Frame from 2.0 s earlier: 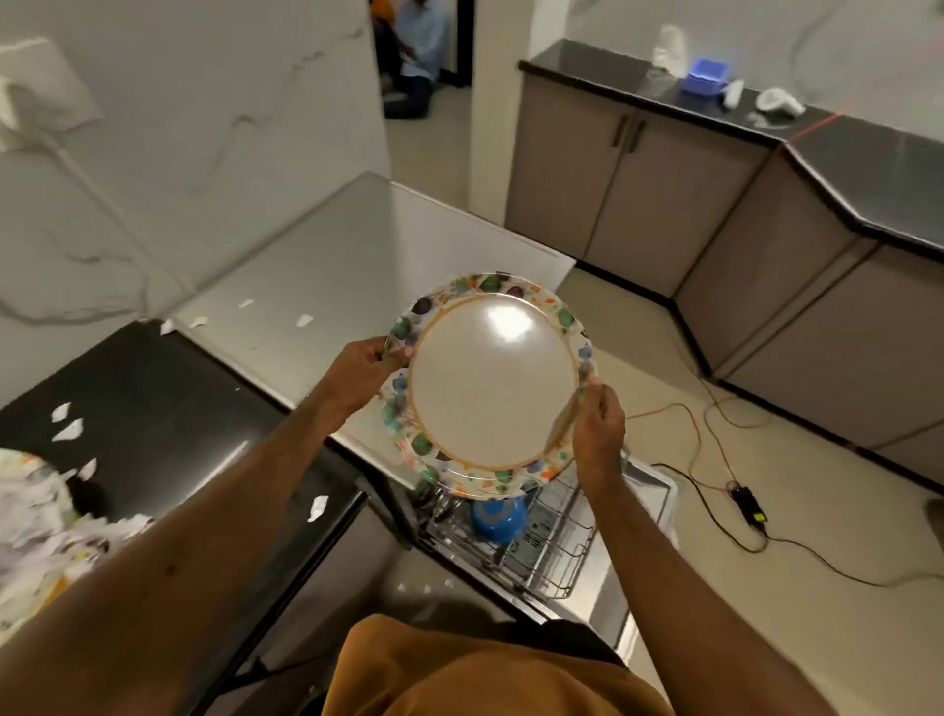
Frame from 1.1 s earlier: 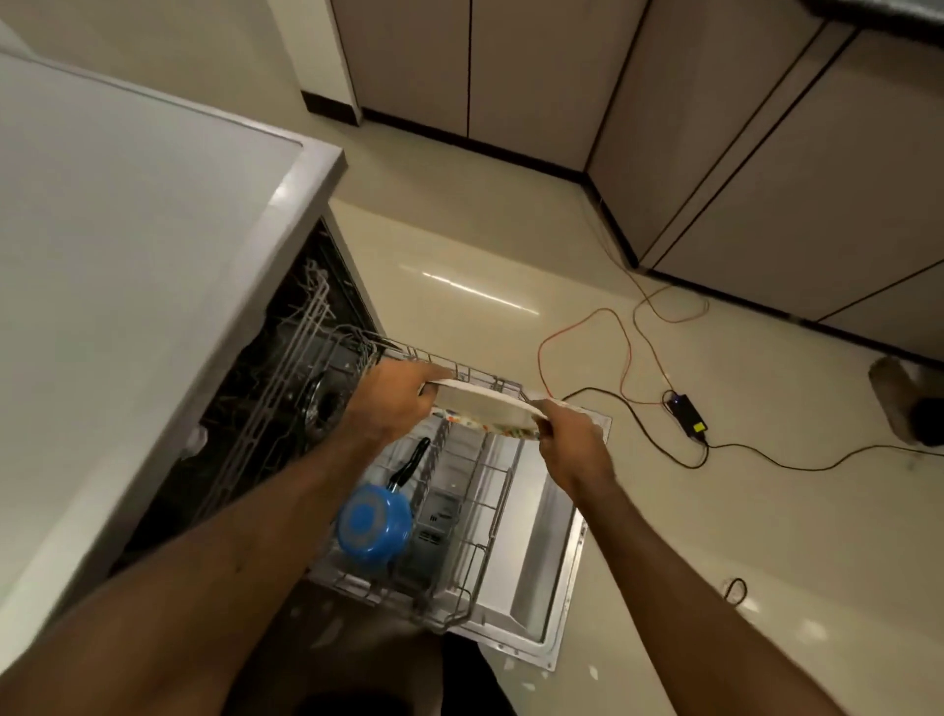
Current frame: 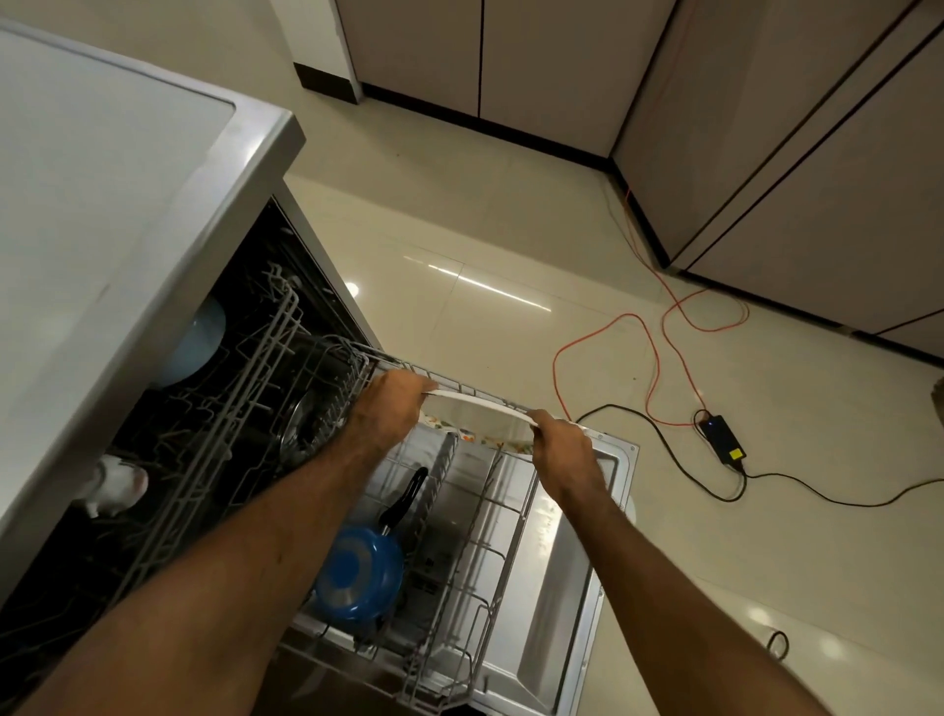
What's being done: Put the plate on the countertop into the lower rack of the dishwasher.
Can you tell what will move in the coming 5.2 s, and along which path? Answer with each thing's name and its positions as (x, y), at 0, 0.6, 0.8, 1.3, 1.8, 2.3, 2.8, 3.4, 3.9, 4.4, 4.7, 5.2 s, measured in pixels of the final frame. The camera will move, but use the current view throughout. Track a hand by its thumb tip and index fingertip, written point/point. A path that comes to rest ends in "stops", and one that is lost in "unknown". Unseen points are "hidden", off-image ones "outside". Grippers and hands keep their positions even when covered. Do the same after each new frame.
white plate with colorful patterned rim: (478, 419) (501, 407) (497, 405) (476, 411) (482, 400) (452, 388) stops
left hand: (417, 395)/(435, 384) (441, 369)/(456, 357) (442, 366)/(455, 355) (412, 397)/(432, 368) (416, 412)/(433, 349) (421, 550)/(445, 418) outside unknown
right hand: (537, 429)/(525, 416) (561, 424)/(549, 402) (562, 426)/(548, 402) (532, 417)/(519, 405) (527, 438)/(545, 398) (327, 587)/(347, 423) outside unknown

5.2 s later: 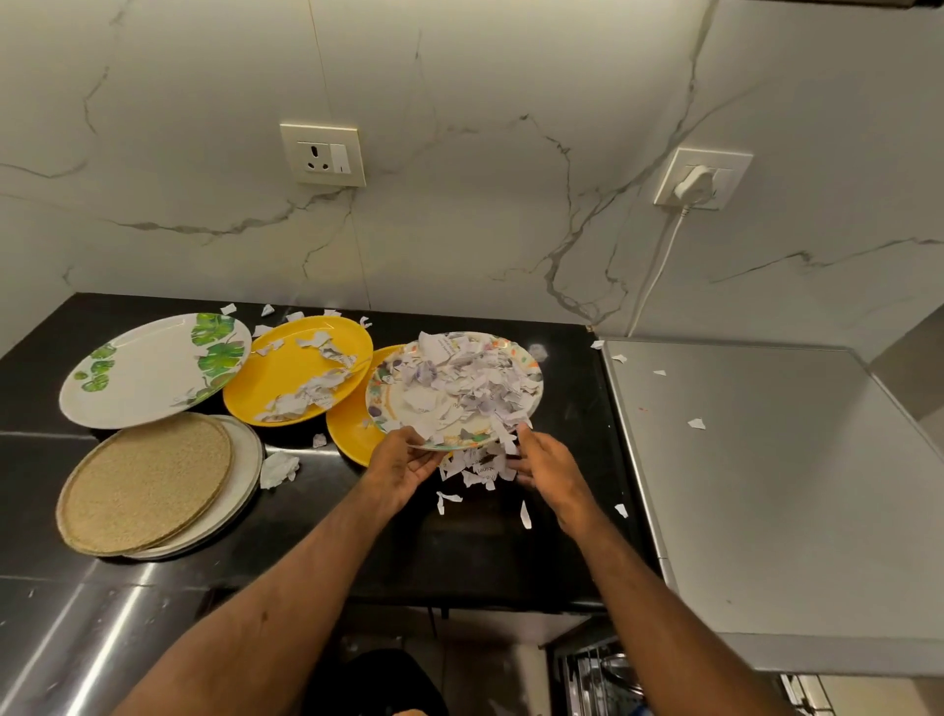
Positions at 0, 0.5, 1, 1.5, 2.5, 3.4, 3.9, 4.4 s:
white plate with colorful patterned rim: (454, 390) (445, 370) (478, 373) (472, 388) (496, 409) (496, 415) (544, 391) (527, 405)
left hand: (426, 447)/(422, 433) (418, 428)/(414, 415) (443, 424)/(446, 426) (528, 437)/(537, 424) (495, 366)/(488, 337) (458, 358)/(444, 330) (491, 382)/(453, 352) (430, 350)/(438, 377)
right hand: (516, 424)/(507, 438) (525, 445)/(528, 447) (501, 425)/(490, 420) (523, 440)/(504, 435) (563, 442)/(542, 445) (579, 444)/(559, 445) (593, 436)/(580, 435) (598, 455)/(582, 448)

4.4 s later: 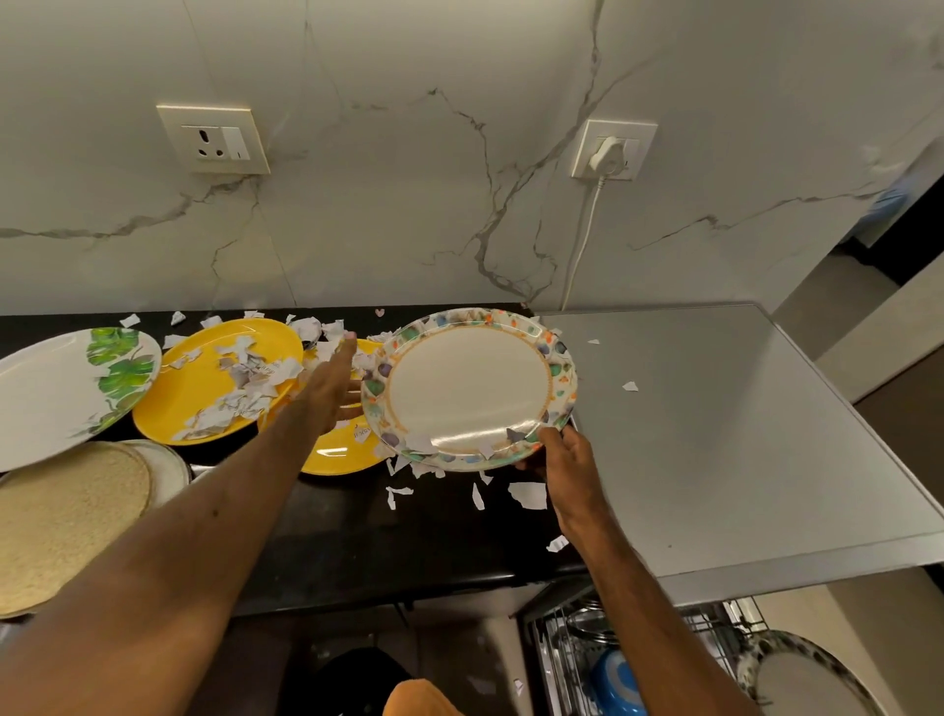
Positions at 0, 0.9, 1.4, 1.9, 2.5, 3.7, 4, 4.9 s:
white plate with colorful patterned rim: (469, 388) (407, 335) (425, 324) (578, 440) (882, 643) outside outside outside
left hand: (361, 344)/(374, 370) (334, 317)/(353, 356) (352, 304)/(358, 347) (511, 351)/(511, 350) (857, 550)/(834, 542) (859, 671)/(874, 682) (843, 671)/(863, 684) (803, 661)/(840, 658)
right hand: (539, 430)/(524, 424) (423, 471)/(406, 440) (506, 426)/(512, 404) (686, 445)/(664, 452) outside outside outside outside

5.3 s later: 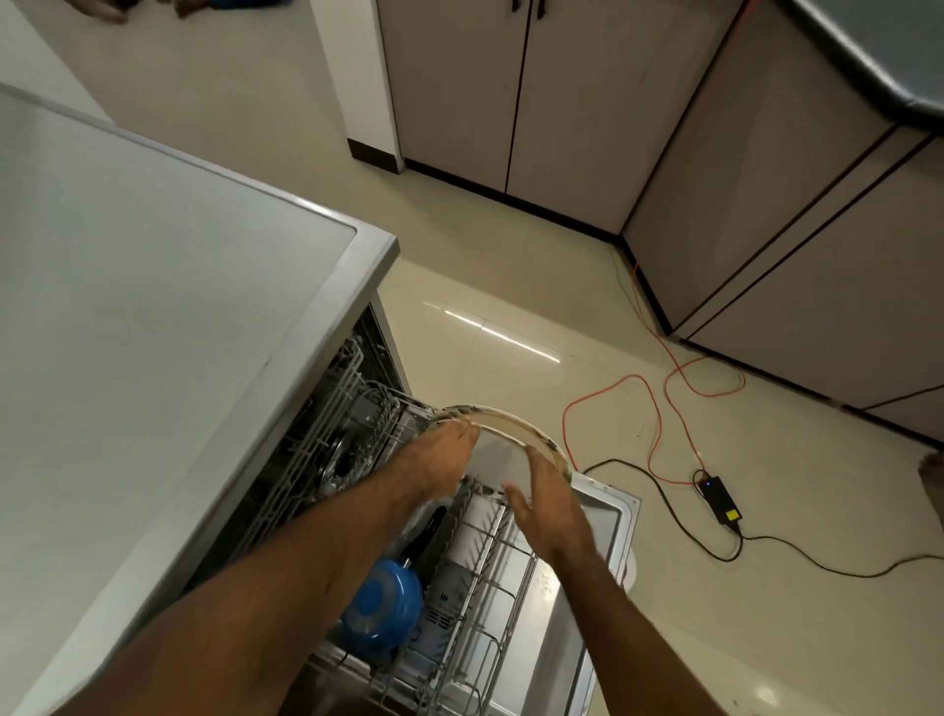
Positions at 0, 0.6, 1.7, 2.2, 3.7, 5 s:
left hand: (460, 469)/(475, 414) (325, 526)/(356, 444) unknown
right hand: (505, 482)/(529, 443) (298, 535)/(349, 438) outside outside outside outside

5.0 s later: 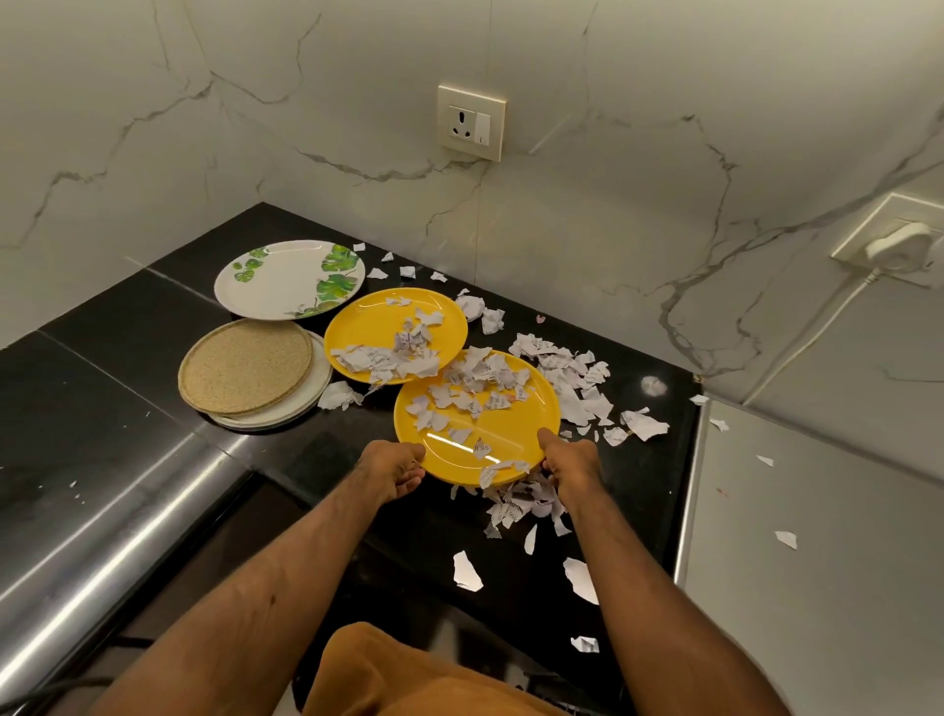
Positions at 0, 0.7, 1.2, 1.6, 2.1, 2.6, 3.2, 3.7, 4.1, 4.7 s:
yellow plate: (476, 416) (508, 417) (491, 420) (460, 423) (434, 432) (395, 391) (383, 386) (503, 460) (665, 684) outside
left hand: (424, 459)/(420, 465) (454, 423)/(470, 440) (398, 397)/(440, 413) (358, 398)/(410, 414) (352, 393)/(385, 447) (333, 378)/(365, 415) (315, 371)/(352, 387) (431, 396)/(451, 397) (657, 595)/(649, 592) outside
right hand: (539, 435)/(557, 450) (568, 453)/(566, 461) (481, 447)/(450, 466) (388, 450)/(383, 414) (430, 381)/(463, 353) (439, 393)/(444, 376) (481, 426)/(471, 422) (599, 506)/(595, 500) outside outside

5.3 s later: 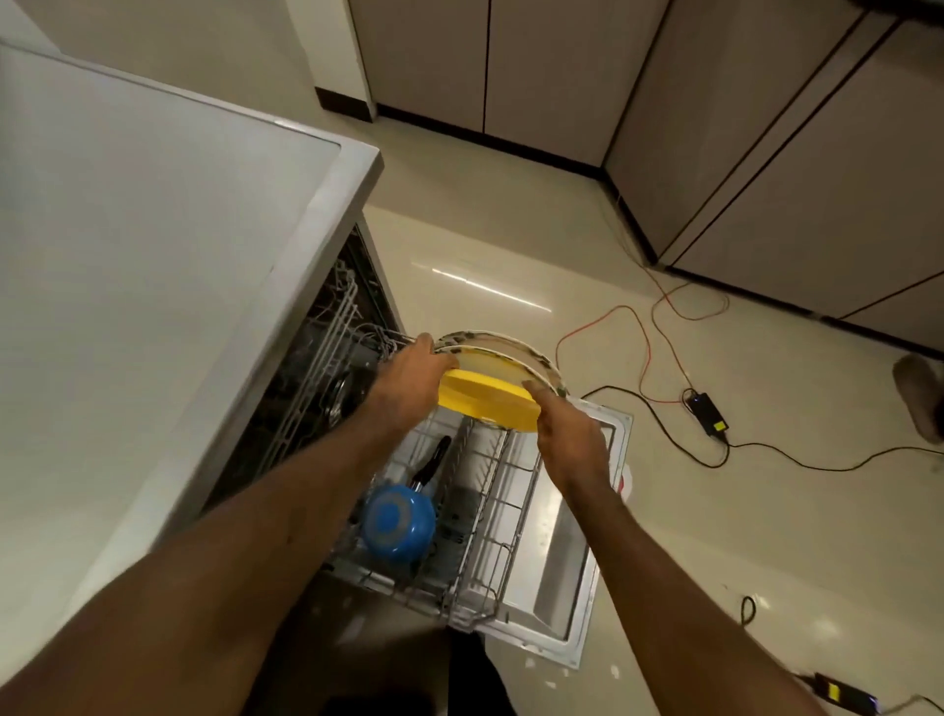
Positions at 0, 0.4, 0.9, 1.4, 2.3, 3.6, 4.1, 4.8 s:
left hand: (430, 376)/(455, 359) (443, 382)/(465, 364) (441, 386)/(462, 365) (451, 391)/(464, 371) (457, 448)/(479, 376) outside outside outside
right hand: (547, 414)/(534, 376) (549, 416)/(539, 380) (540, 409)/(533, 375) (544, 420)/(531, 383) (414, 452)/(428, 367) outside outside outside

